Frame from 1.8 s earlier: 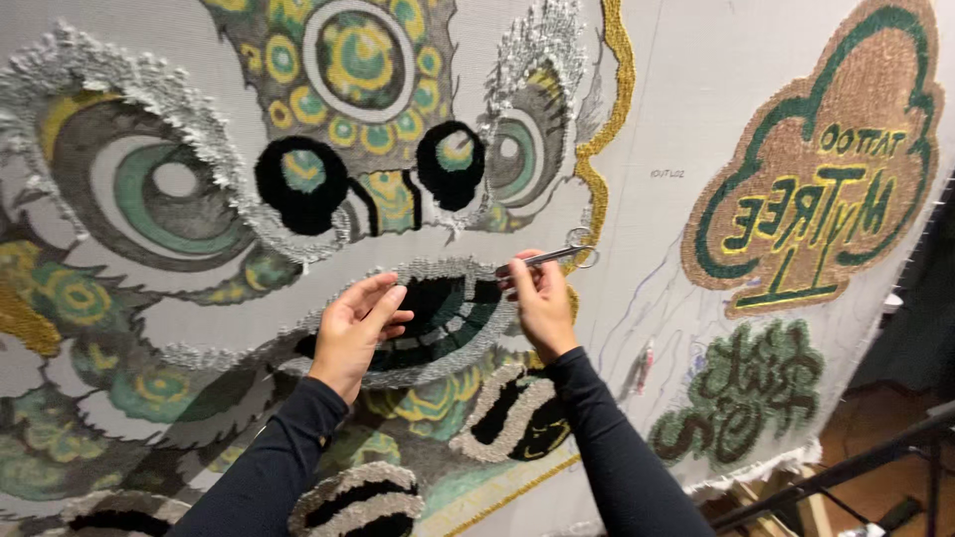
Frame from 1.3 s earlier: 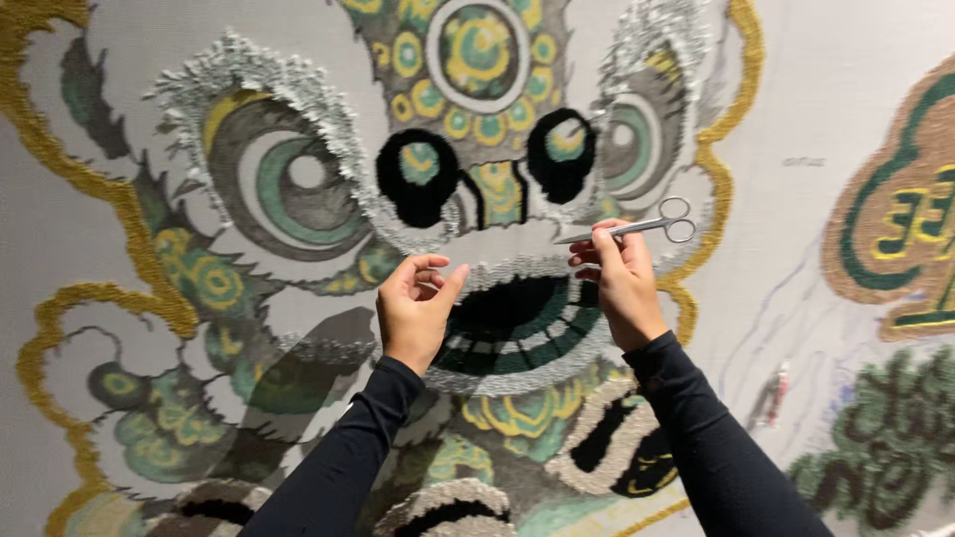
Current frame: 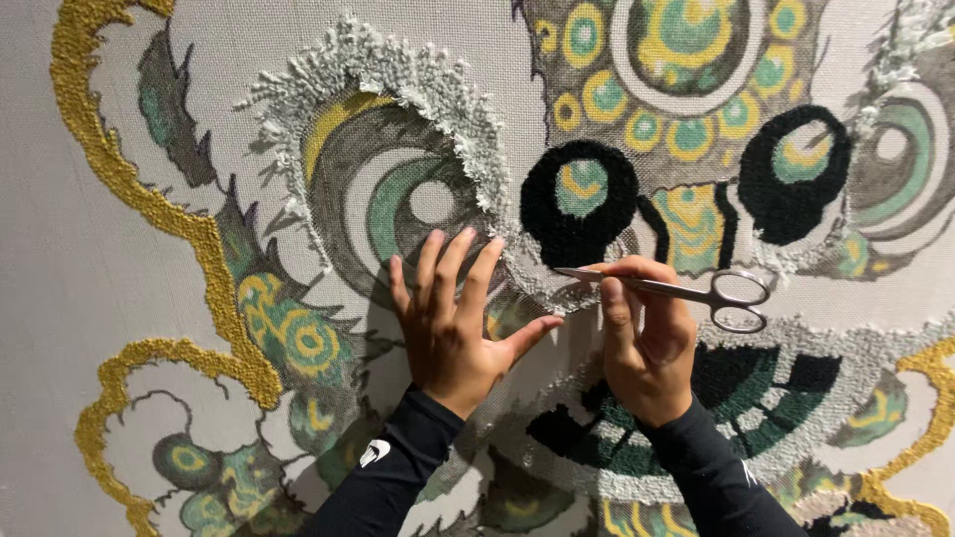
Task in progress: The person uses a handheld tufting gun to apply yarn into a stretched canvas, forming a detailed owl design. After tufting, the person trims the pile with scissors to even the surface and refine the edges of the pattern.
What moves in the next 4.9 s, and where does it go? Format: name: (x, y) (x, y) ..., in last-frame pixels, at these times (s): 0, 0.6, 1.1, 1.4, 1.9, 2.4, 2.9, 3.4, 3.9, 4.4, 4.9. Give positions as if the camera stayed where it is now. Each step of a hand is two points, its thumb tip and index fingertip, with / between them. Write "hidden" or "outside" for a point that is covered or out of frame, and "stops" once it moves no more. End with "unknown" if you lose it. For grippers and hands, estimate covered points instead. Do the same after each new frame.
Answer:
small metal scissors: (667, 289) (616, 310) (590, 305) (602, 312) (585, 301) (603, 307) (589, 300) (597, 310) (589, 298) (593, 306) (599, 312)
left hand: (558, 322)/(497, 246) (547, 321)/(491, 239) (531, 317)/(508, 258) (525, 316)/(510, 264) (523, 318)/(511, 263) (521, 321)/(509, 262) (519, 322)/(508, 264) (520, 323)/(509, 265) (522, 326)/(508, 265) (521, 329)/(508, 268) (521, 337)/(512, 270)
right hand: (609, 287)/(612, 269) (562, 299)/(562, 285) (548, 293)/(547, 282) (555, 294)/(553, 287) (546, 288)/(546, 279) (555, 287)/(555, 282) (545, 284)/(544, 279) (550, 289)/(550, 282) (547, 282)/(541, 276) (547, 286)/(545, 281) (552, 287)/(550, 285)

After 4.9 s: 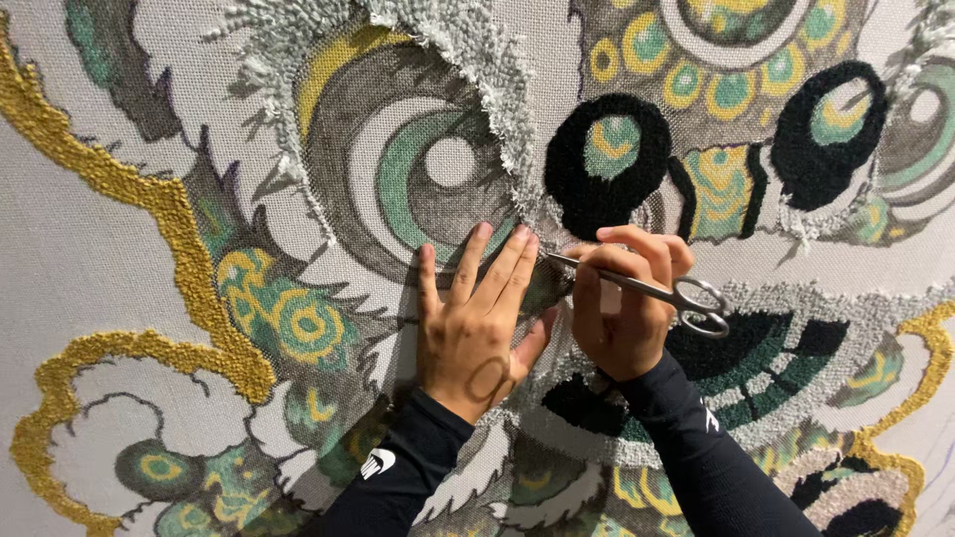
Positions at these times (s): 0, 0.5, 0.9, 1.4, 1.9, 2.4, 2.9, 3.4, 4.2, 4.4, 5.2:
small metal scissors: (642, 286) (649, 292) (647, 290) (731, 305) (665, 311) (679, 313) (656, 308) (663, 304) (646, 299) (667, 303) (647, 294)
left hand: (541, 315)/(532, 242) (544, 304)/(519, 235) (544, 303)/(519, 234) (548, 308)/(540, 248) (551, 310)/(552, 258) (529, 307)/(565, 282) (531, 316)/(562, 283) (551, 317)/(556, 280) stops
right hand: (585, 260)/(586, 259) (588, 263)/(587, 261) (586, 262)/(586, 260) (657, 279)/(655, 270) (607, 286)/(609, 279) (613, 288)/(614, 283) (599, 284)/(598, 281) (603, 280)/(604, 278) (593, 278)/(592, 278) (604, 281)/(607, 279) (590, 273)/(590, 267)

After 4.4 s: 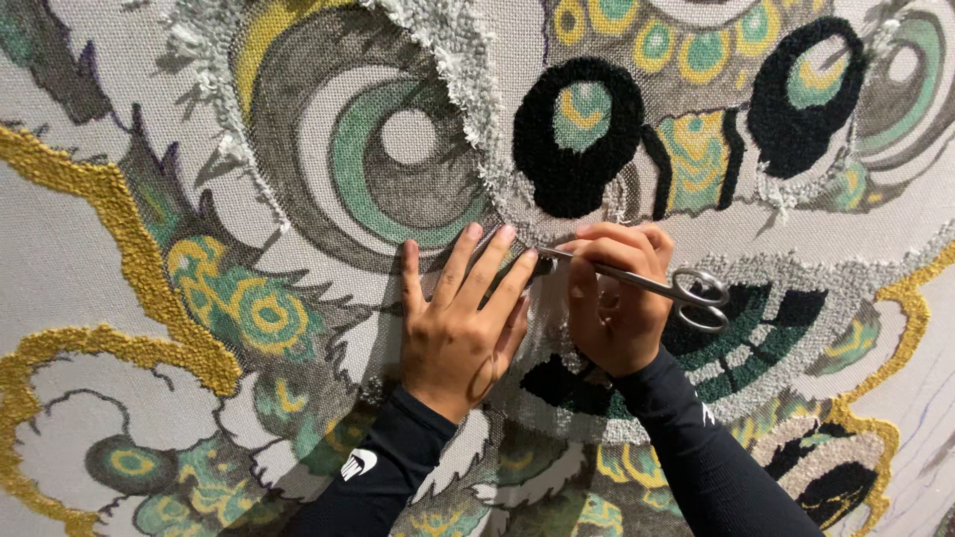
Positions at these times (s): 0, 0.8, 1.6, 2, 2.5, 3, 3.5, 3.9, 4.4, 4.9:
small metal scissors: (642, 280) (622, 271) (606, 269) (634, 275) (634, 273) (640, 279) (634, 270) (616, 270) (622, 271) (632, 274)
left hand: (524, 298)/(530, 258) (522, 295)/(527, 253) (522, 300)/(526, 252) (525, 305)/(529, 256) (524, 307)/(528, 257) (522, 309)/(526, 258) (523, 309)/(528, 257) (519, 308)/(526, 253) (519, 306)/(523, 245) (519, 302)/(518, 235)
right hand: (576, 259)/(579, 257) (563, 251)/(562, 244) (554, 251)/(553, 244) (572, 254)/(572, 251) (570, 252)/(572, 253) (574, 252)/(574, 252) (570, 249)/(572, 244) (560, 250)/(558, 245) (561, 251)/(559, 247) (570, 255)/(569, 255)

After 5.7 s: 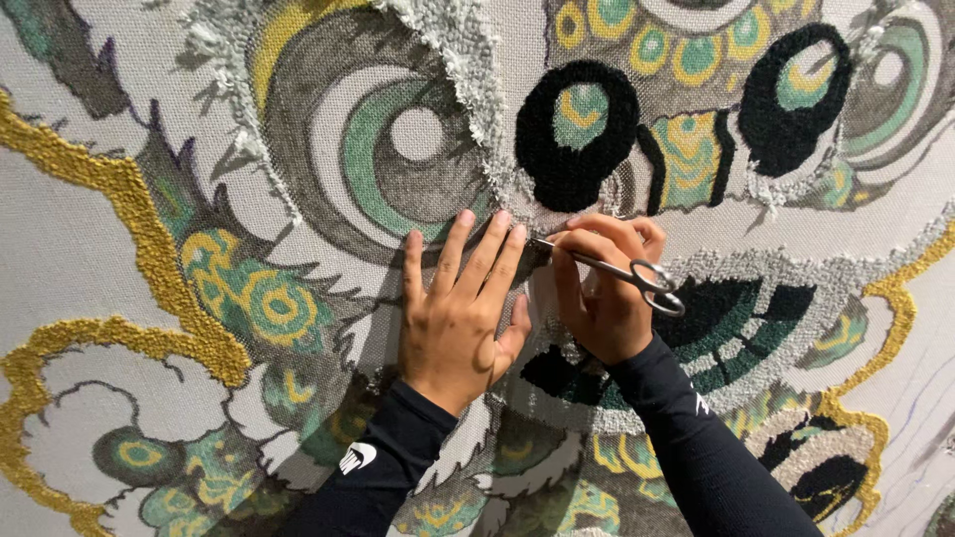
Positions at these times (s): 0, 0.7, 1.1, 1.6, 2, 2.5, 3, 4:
small metal scissors: (612, 268) (622, 265) (677, 273) (662, 287) (619, 281) (629, 282) (636, 281) (649, 278)
left hand: (518, 294)/(521, 230) (520, 295)/(521, 229) (526, 296)/(525, 232) (536, 311)/(550, 267) (528, 314)/(543, 268) (524, 312)/(543, 261) (530, 313)/(546, 262) (529, 319)/(543, 269)
right hand: (556, 247)/(556, 243) (563, 246)/(562, 243) (606, 249)/(607, 246) (597, 266)/(597, 259) (567, 262)/(567, 255) (572, 261)/(574, 257) (576, 259)/(574, 254) (583, 262)/(584, 255)

